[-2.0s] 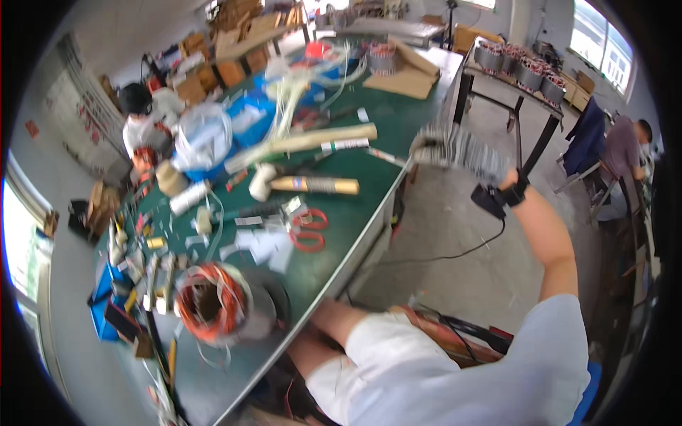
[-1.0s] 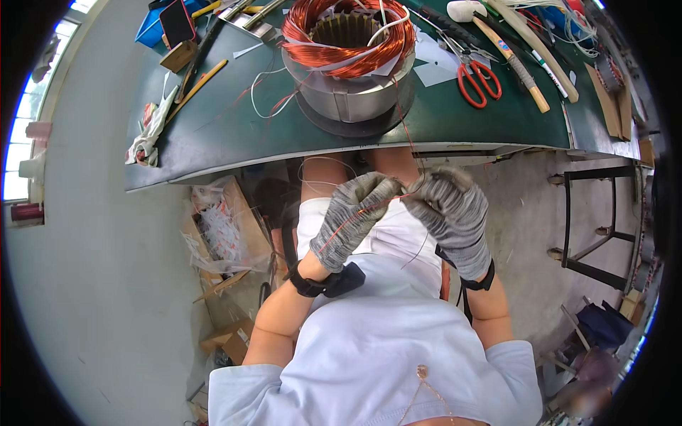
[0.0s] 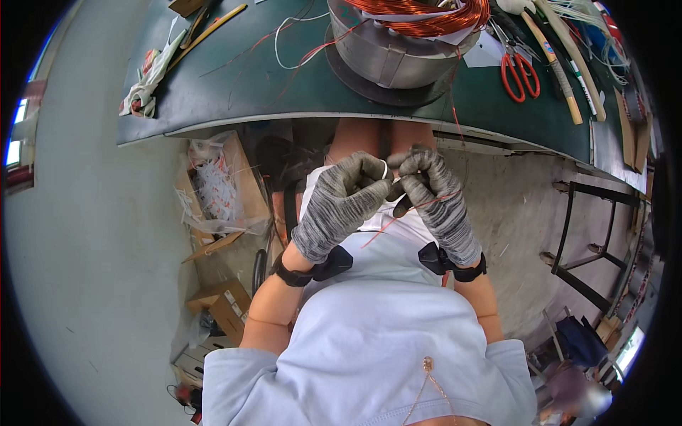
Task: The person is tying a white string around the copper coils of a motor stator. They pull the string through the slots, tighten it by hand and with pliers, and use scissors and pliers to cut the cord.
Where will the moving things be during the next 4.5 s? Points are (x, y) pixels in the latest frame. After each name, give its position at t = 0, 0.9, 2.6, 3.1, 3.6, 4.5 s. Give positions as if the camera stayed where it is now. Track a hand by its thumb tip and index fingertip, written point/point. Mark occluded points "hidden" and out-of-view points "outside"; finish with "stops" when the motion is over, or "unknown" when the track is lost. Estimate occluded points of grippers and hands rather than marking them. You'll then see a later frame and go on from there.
white binding string: (385, 169) (392, 174) hidden (286, 164) (290, 167) (296, 172)
red-topped lighter: hidden hidden outside (384, 159) (280, 167) (303, 179)
left hand: (385, 184)/(385, 178) (382, 190)/(380, 172) (310, 155)/(310, 155) (279, 166)/(288, 158) (275, 183)/(273, 160) (296, 183)/(289, 175)
right hand: (403, 184)/(400, 174) (406, 176)/(401, 172) outside (393, 161)/(389, 149) (289, 181)/(287, 178) (308, 153)/(323, 182)

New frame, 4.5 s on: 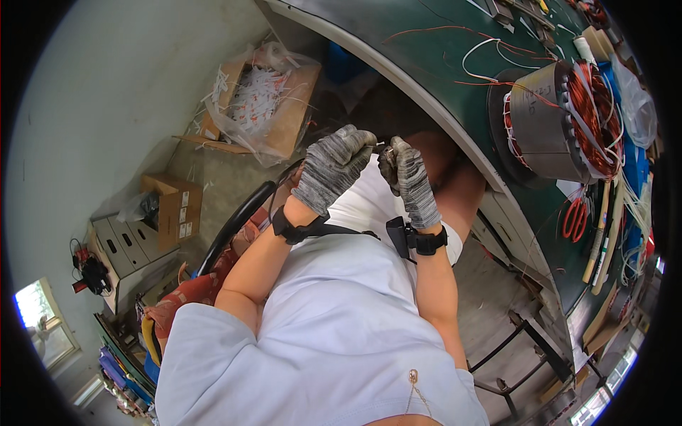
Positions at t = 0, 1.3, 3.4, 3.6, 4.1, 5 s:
motor stator with copper coils: (561, 121) (561, 121) (561, 121) (561, 121) (561, 121) (576, 117)
white binding string: (379, 144) (382, 147) (487, 198) (496, 213) (541, 256) (529, 189)
red-topped lighter: (387, 155) (389, 156) (588, 244) stops
left hand: (370, 153)/(372, 141) (374, 153)/(377, 141) (489, 235)/(497, 228) (504, 229)/(513, 214) (529, 153)/(515, 158) (557, 106)/(570, 103)
right hand: (398, 138)/(388, 171) (399, 139)/(390, 175) (458, 242)/(468, 234) (477, 251)/(482, 247) (559, 295)/(562, 291) (564, 159)/(576, 158)

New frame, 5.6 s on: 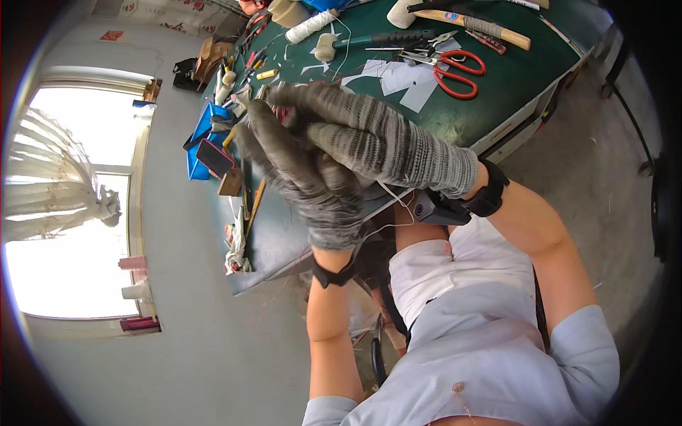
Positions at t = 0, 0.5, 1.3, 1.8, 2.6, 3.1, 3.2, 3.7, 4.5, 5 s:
motor stator with copper coils: (320, 133) (303, 139) (307, 149) (314, 140) (316, 141) (318, 137) (320, 139) (326, 127) stops
white binding string: (394, 197) (507, 167) (402, 134) (390, 135) (356, 131) (361, 129) (364, 135) (353, 121) stops
left hand: (327, 129)/(258, 111) (354, 154)/(352, 128) (393, 246)/(390, 231) (378, 188)/(353, 163) (316, 154)/(307, 112) (325, 155)/(294, 110) (324, 152)/(293, 106) (320, 144)/(298, 103) (323, 143)/(297, 103) (325, 140)/(296, 102)
right hand: (330, 142)/(301, 118) (633, 230)/(634, 222) (461, 156)/(453, 156) (432, 152)/(428, 155) (370, 157)/(371, 135) (374, 157)/(372, 138) (384, 154)/(383, 134) (376, 125)/(366, 108) (383, 123)/(374, 108) (376, 125)/(366, 108)

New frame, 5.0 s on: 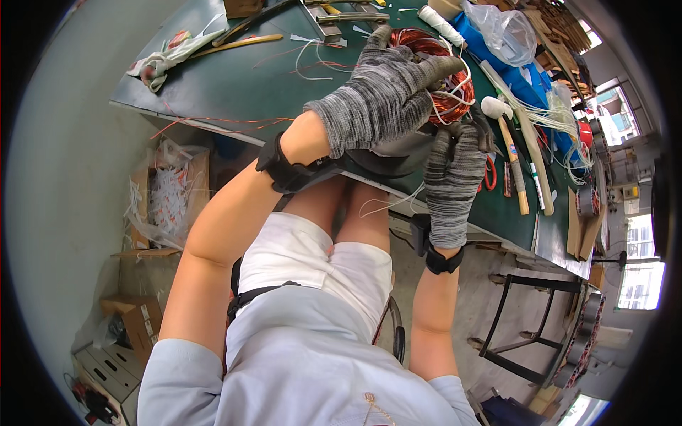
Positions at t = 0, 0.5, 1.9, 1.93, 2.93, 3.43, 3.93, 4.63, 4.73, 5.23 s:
motor stator with copper coils: (426, 91) (429, 90) (407, 85) (407, 85) (407, 85) (407, 85) (419, 77) (426, 75) (425, 75) (421, 79)
white binding string: (438, 111) (444, 111) (453, 159) (448, 165) (421, 164) (405, 196) (424, 147) (430, 141) (428, 140) (477, 141)
left hand: (424, 97)/(457, 63) (430, 105)/(459, 71) (406, 173)/(416, 170) (402, 187)/(413, 187) (409, 214)/(420, 200) (413, 115)/(418, 101) (403, 97)/(413, 87) (404, 117)/(416, 93) (410, 122)/(422, 99) (428, 128)/(428, 94)
right hand: (442, 135)/(455, 122) (445, 138)/(460, 124) (469, 207)/(450, 192) (455, 210)/(433, 196) (427, 217)/(425, 205) (447, 299)/(452, 289) (439, 131)/(439, 110) (435, 141)/(438, 124) (444, 160)/(467, 150) (461, 177)/(462, 151)

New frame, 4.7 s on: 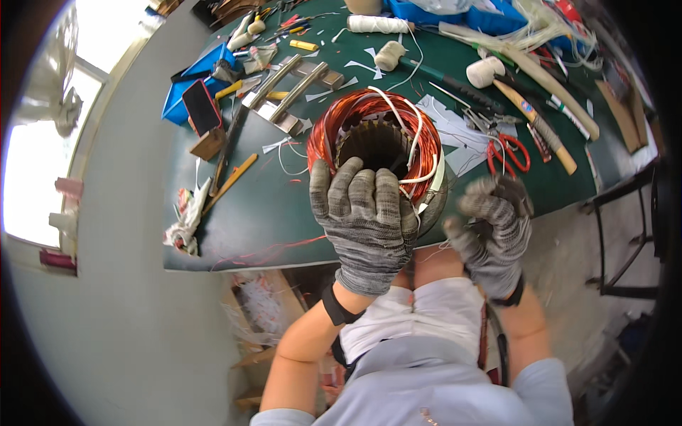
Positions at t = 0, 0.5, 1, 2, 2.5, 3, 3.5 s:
motor stator with copper coils: (376, 147) (374, 157) (384, 164) (407, 194) (407, 194) (382, 160) (384, 161)
white binding string: (416, 218) (449, 231) (444, 274) (395, 265) stops
dark round turntable: (395, 202) (395, 202) (395, 202) (395, 202) (395, 202) (380, 220) (387, 225)
left hand: (396, 198)/(389, 174) (418, 187)/(393, 160) (391, 186)/(391, 164) (452, 249)/(436, 231) (298, 280)/(239, 169) (367, 164)/(377, 149) (361, 138)/(345, 89)
right hand: (444, 224)/(461, 202) (463, 244)/(450, 221) (458, 208)/(440, 232) (482, 95)/(465, 107) (450, 267)/(449, 253) (436, 189)/(444, 149) (454, 164)/(445, 127)

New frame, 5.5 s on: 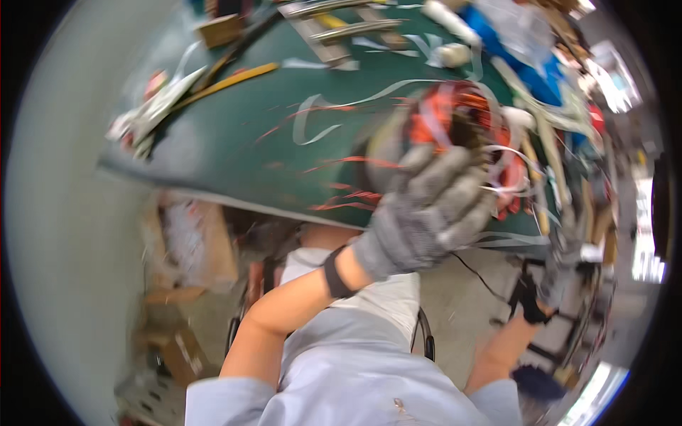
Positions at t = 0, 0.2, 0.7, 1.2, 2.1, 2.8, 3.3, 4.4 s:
motor stator with copper coils: (448, 144) (459, 166) (452, 161) stops
white binding string: (511, 236) (498, 226) (479, 212) (492, 216) hidden hidden (442, 221) (471, 193)
yellow scrap piece: hidden hidden hidden hidden hidden hidden (165, 251) (148, 208)
left hand: (426, 160)/(439, 145) (427, 173)/(440, 160) (382, 285)/(389, 277) (201, 275)/(202, 274) (196, 257)/(190, 255) (202, 268)/(199, 266) (158, 254)/(155, 249) (128, 210)/(124, 194)
right hand: (556, 193)/(560, 180) (532, 243)/(540, 233) (528, 251)/(538, 244) (542, 254)/(556, 242) (548, 235)/(555, 217) (532, 233)/(539, 217) (518, 236)/(531, 233) (521, 200)/(527, 176)

